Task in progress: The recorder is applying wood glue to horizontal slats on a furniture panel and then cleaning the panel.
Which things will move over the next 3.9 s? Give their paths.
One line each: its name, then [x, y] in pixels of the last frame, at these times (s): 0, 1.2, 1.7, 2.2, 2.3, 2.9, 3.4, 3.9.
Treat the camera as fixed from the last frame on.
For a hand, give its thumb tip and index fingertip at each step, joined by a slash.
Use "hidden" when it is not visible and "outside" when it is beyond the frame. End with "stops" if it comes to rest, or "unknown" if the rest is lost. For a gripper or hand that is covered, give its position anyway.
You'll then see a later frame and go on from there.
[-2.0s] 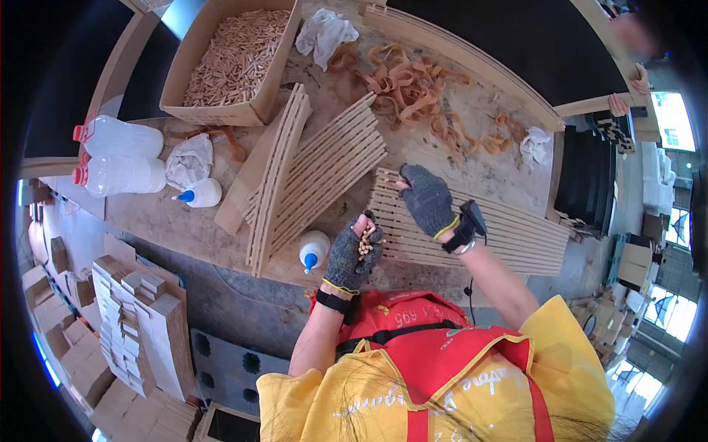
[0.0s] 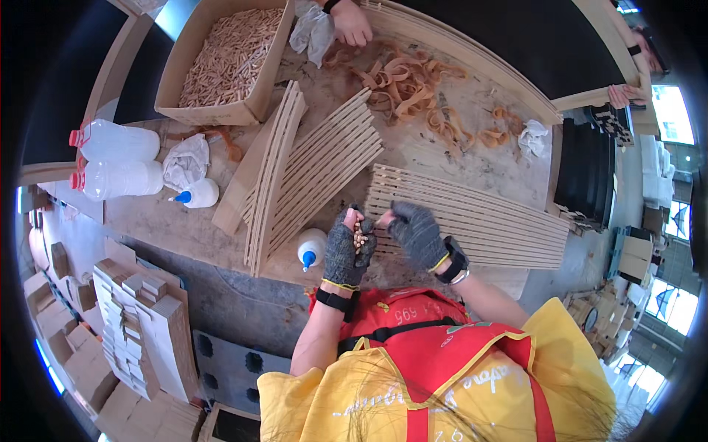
handful of wooden dowels: [358, 236] [364, 238] [361, 239] [360, 239] [359, 239] [363, 239] [375, 249] [365, 244]
left hand: [347, 209]/[358, 219] [353, 213]/[364, 222] [350, 210]/[359, 220] [349, 211]/[358, 221] [349, 211]/[358, 221] [353, 212]/[362, 223] [370, 221]/[378, 231] [358, 215]/[365, 225]
right hand: [387, 217]/[390, 219] [371, 243]/[375, 234] [389, 189]/[396, 186] [386, 195]/[391, 189] [387, 195]/[391, 189] [368, 234]/[368, 222] [382, 231]/[385, 226] [402, 199]/[405, 190]

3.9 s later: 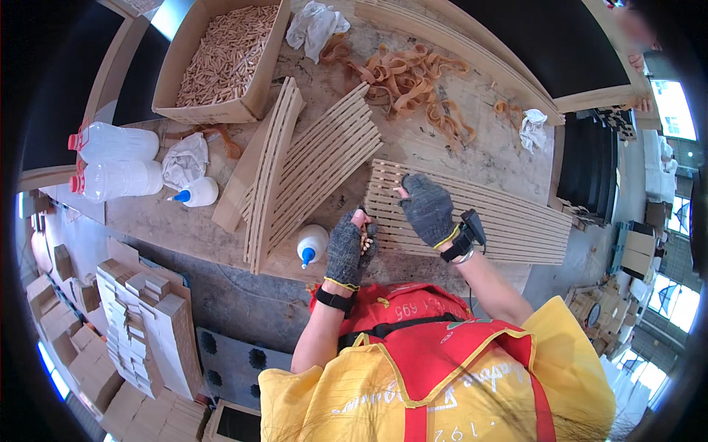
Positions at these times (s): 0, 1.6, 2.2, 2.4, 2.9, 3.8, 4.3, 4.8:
right hand: [402, 193]/[405, 184] [387, 200]/[388, 193] [368, 231]/[371, 220] [371, 229]/[376, 220] [405, 203]/[413, 198] [372, 244]/[373, 228] [390, 204]/[398, 201] [378, 204]/[379, 199]

